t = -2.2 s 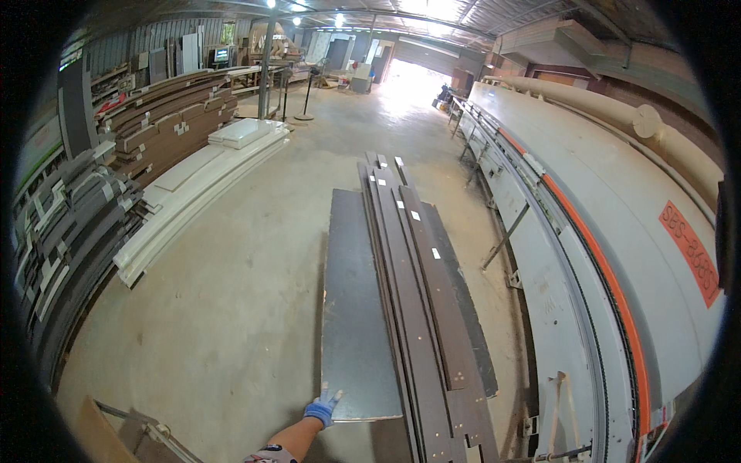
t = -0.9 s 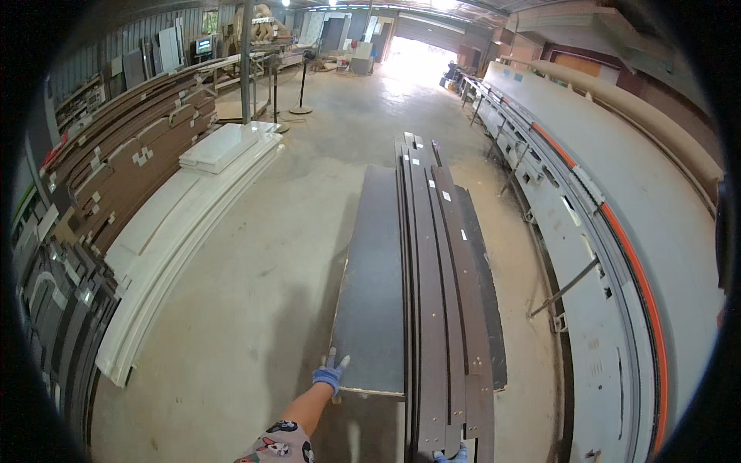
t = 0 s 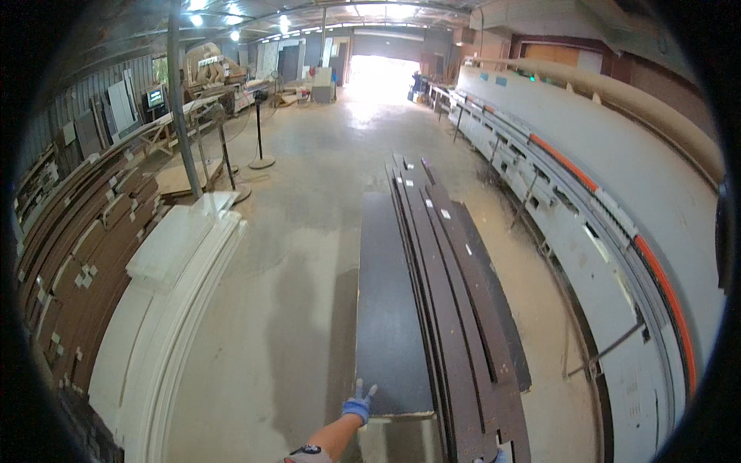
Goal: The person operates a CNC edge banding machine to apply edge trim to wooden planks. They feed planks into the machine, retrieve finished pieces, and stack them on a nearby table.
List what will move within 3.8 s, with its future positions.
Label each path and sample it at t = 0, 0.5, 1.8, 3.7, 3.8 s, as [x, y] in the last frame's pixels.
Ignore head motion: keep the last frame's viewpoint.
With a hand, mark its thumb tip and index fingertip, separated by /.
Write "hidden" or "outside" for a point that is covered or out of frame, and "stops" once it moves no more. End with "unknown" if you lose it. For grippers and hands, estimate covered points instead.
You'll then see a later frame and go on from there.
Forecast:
black-topped cart loaded with planks: [399, 307] [400, 270] [389, 208] [396, 173] [395, 173]
left hand: [364, 410]/[378, 384] [366, 336]/[379, 315] [360, 215]/[369, 206] [374, 168]/[379, 166] [374, 168]/[379, 165]
right hand: [474, 462]/[498, 446] [458, 369]/[479, 358] [403, 217]/[420, 221] [395, 165]/[404, 167] [395, 164]/[404, 166]

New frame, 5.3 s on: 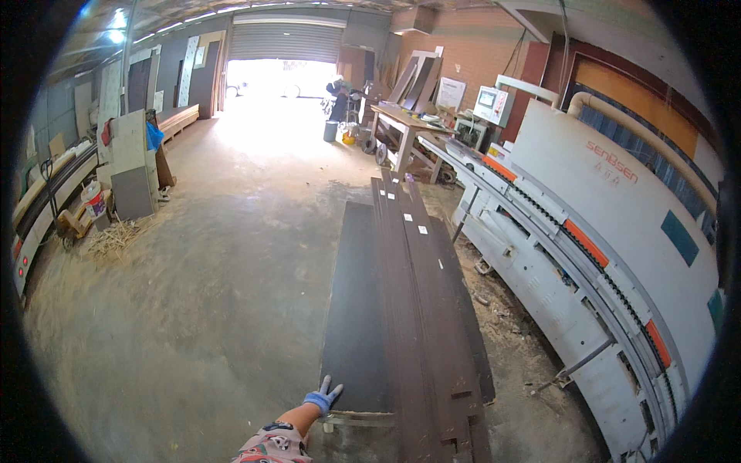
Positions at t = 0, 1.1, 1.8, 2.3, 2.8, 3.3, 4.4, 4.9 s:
black-topped cart loaded with planks: [373, 310] [376, 274] [371, 288] stops
long dark brown plank: [419, 299] [419, 299] [419, 299] [419, 299] [392, 231] [380, 227] [358, 156] [384, 163]
left hand: [322, 410]/[342, 389] [326, 332]/[342, 317] [284, 257]/[284, 252] [256, 252]/[251, 249] [260, 234]/[255, 234] [325, 202]/[326, 201] [357, 161]/[359, 166] [364, 149]/[368, 152]
right hand: outside/[456, 460] [407, 354]/[430, 357] [411, 287]/[434, 284] [401, 251]/[415, 247] [379, 223]/[397, 223] [373, 225]/[387, 223] [364, 170]/[372, 168] [409, 181]/[414, 183]

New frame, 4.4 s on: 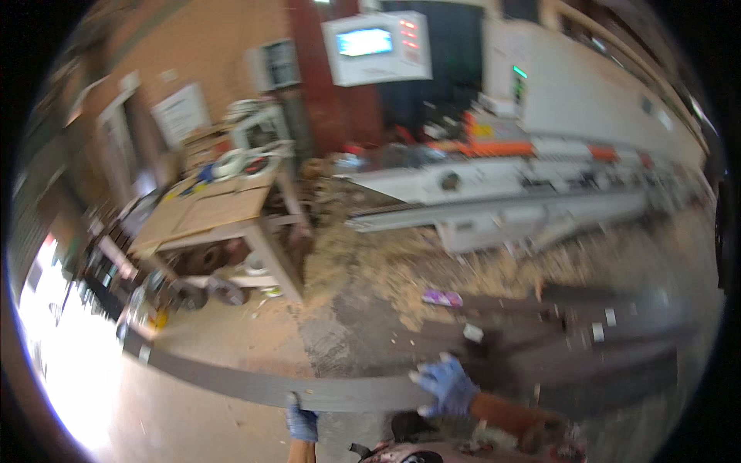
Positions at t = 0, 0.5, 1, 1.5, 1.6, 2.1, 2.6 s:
long dark brown plank: [284, 391] [325, 310] [318, 274] [326, 246] [323, 244] [314, 243] [299, 249]
left hand: [290, 395]/[297, 387] [203, 323]/[214, 315] [213, 286]/[221, 282] [231, 247]/[240, 248] [232, 245]/[241, 246] [258, 240]/[268, 241] [267, 246]/[274, 246]
right hand: [424, 409]/[418, 375] [476, 271]/[486, 263] [428, 240]/[431, 238] [410, 223]/[413, 220] [406, 220]/[410, 217] [392, 223]/[395, 222] [366, 235]/[366, 238]

